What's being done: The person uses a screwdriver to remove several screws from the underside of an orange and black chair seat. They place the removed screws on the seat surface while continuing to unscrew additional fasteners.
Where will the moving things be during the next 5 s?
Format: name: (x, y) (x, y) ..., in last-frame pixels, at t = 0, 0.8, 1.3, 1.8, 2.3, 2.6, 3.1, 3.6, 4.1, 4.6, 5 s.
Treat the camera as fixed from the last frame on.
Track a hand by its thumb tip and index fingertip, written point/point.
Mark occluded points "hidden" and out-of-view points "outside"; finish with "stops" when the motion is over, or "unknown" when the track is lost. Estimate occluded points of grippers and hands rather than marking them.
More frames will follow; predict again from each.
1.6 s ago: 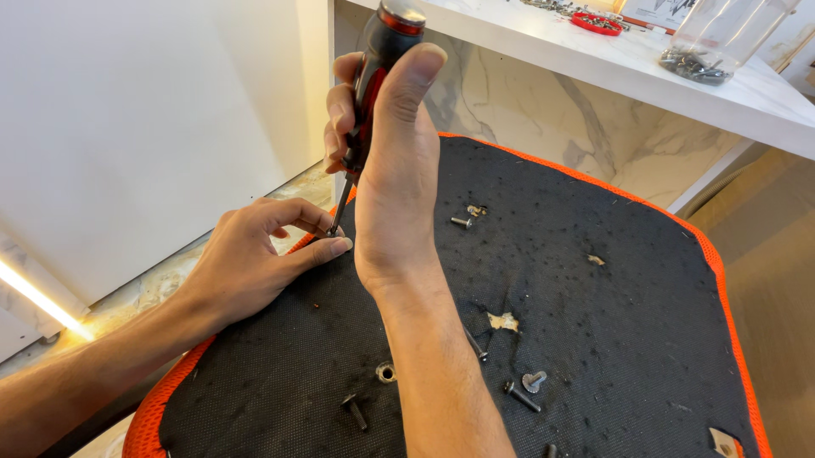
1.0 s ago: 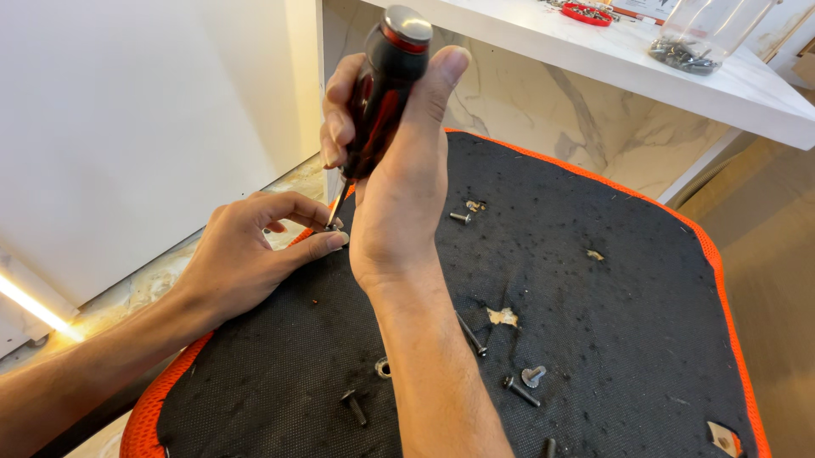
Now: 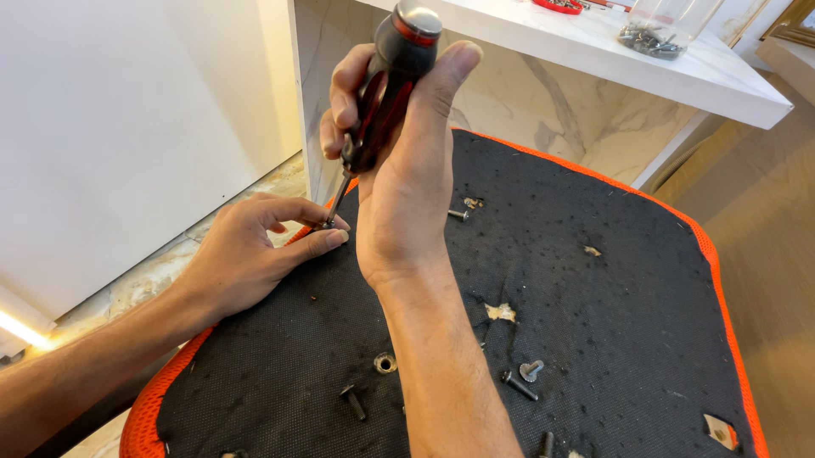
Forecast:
red and black screwdriver: (369, 122) (388, 121) (381, 112) (428, 151) (503, 199) (485, 200) (452, 226) (465, 230) (476, 228) (491, 231) (494, 230)
black screw: (326, 226) (324, 222) (320, 219) (319, 220) (314, 221) (309, 225) (300, 247) (308, 229) (310, 231) (326, 227) (324, 226)
left hand: (337, 239)/(340, 231) (334, 237)/(335, 224) (332, 233)/(332, 223) (330, 230)/(337, 220) (330, 231)/(313, 220) (307, 210)/(338, 213) (304, 237)/(308, 229) (305, 220)/(328, 227) (317, 219)/(328, 215) (327, 217)/(332, 215) (329, 214)/(347, 197)
right hand: (473, 74)/(352, 100) (500, 62)/(374, 82) (477, 36)/(381, 68) (537, 103)/(452, 84) (613, 171)/(544, 153) (566, 145)/(513, 140) (520, 173)/(476, 178) (519, 198)/(495, 193) (566, 197)/(516, 190) (566, 196)/(529, 190) (604, 201)/(536, 188)

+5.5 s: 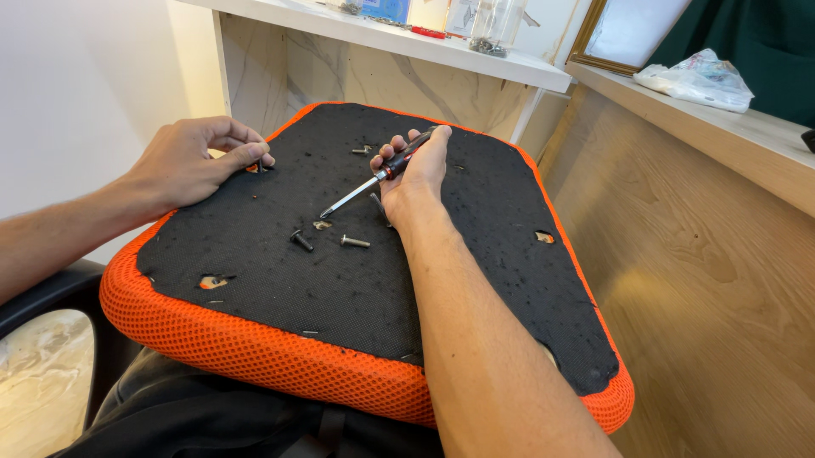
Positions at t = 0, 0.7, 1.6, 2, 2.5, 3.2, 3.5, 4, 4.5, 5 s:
left hand: (259, 149)/(260, 153) (267, 153)/(261, 153) (265, 152)/(265, 153) (264, 145)/(264, 150) (271, 151)/(272, 154) (270, 149)/(267, 148) (265, 139)/(283, 152) (269, 143)/(282, 150) (266, 146)/(281, 149) (273, 142)/(277, 145)
right hand: (452, 129)/(414, 134) (451, 125)/(414, 132) (448, 120)/(412, 129) (448, 121)/(413, 130) (447, 121)/(413, 130) (448, 118)/(412, 127) (447, 119)/(413, 129) (448, 118)/(413, 129) (443, 122)/(414, 132) (425, 124)/(412, 129)

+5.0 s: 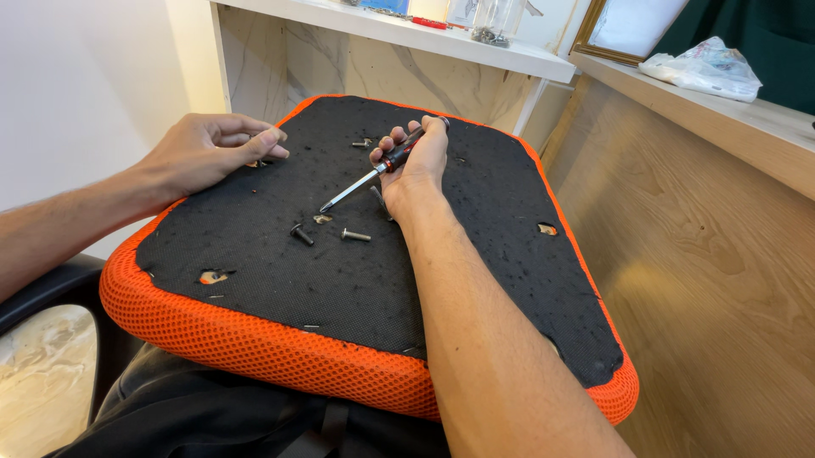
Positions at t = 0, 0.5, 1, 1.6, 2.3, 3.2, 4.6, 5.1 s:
red and black screwdriver: (388, 163) (389, 164) (388, 163) (412, 137) (394, 150) (389, 143) stops
black screw: (260, 162) hidden hidden (296, 171) (322, 172) hidden hidden (306, 173)
left hand: (272, 138)/(277, 141) (272, 155)/(255, 142) (274, 169)/(262, 144) (278, 172)/(283, 161) (318, 182)/(319, 171) (312, 188)/(306, 171) (312, 185)/(305, 169) (305, 185)/(306, 168)
right hand: (426, 118)/(413, 124) (428, 120)/(415, 127) (427, 118)/(412, 126) (473, 125)/(452, 119) (427, 108)/(438, 132) (406, 109)/(406, 120) (398, 111)/(395, 120) (401, 110)/(401, 115)

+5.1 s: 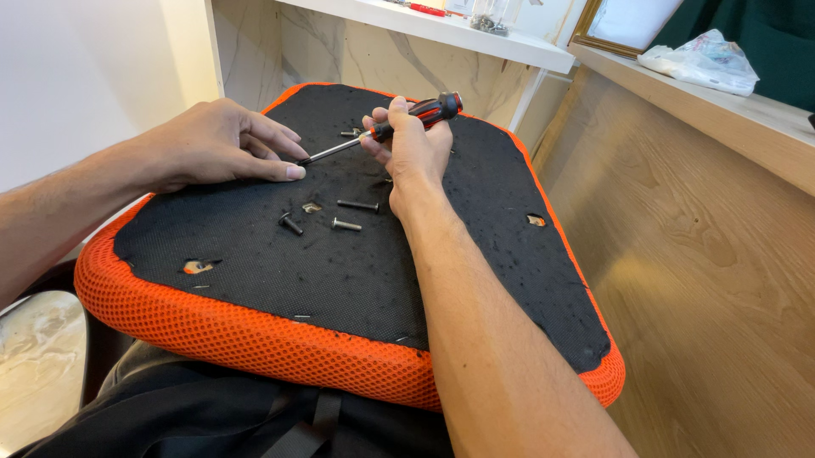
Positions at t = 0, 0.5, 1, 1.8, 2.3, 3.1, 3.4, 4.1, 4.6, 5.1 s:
red and black screwdriver: (383, 131) (380, 132) (379, 135) (386, 134) (386, 135) (385, 133) (383, 135) (385, 136) (378, 130) (380, 104)
left hand: (300, 175)/(302, 157) (301, 178)/(298, 159) (297, 174)/(299, 158) (294, 166)/(289, 155) (296, 165)/(282, 142) (301, 172)/(290, 144) (308, 175)/(299, 154) stops
right hand: (400, 99)/(400, 104) (397, 100)/(396, 109) (395, 106)/(389, 114) (402, 105)/(403, 113) (403, 109)/(401, 115) (403, 108)/(399, 115) (401, 108)/(397, 117) (404, 110)/(396, 122) (396, 99)/(400, 107) (365, 84)/(378, 79)

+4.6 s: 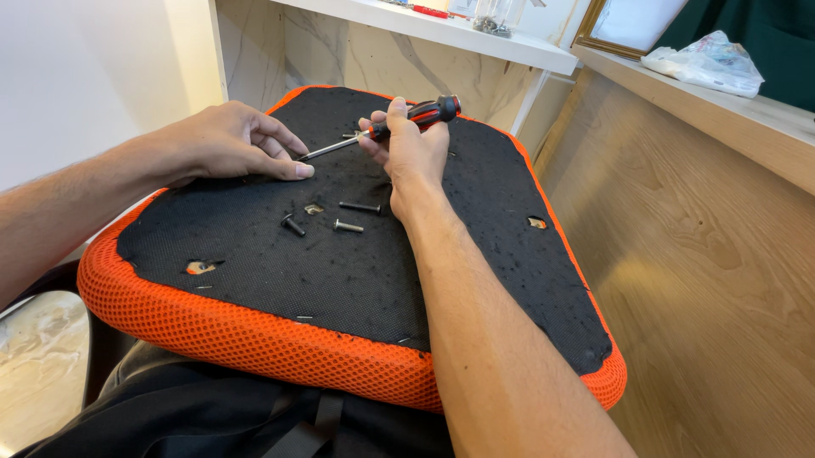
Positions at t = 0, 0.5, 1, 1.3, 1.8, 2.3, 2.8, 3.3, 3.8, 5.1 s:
red and black screwdriver: (381, 131) (383, 105) (377, 98) (376, 97) (383, 96) (382, 100) (381, 96) (386, 102) stops
left hand: (304, 174)/(297, 154) (305, 175)/(299, 156) (307, 178)/(303, 159) (309, 178)/(303, 159) (310, 178)/(307, 158) (311, 181)/(308, 160) (312, 180)/(310, 160) (312, 182)/(310, 161) (313, 180)/(316, 161) (312, 182)/(309, 161)
right hand: (398, 100)/(402, 108) (368, 85)/(380, 81) (325, 131)/(332, 138) (328, 120)/(329, 136) (336, 117)/(333, 135) (337, 121)/(332, 137) stops

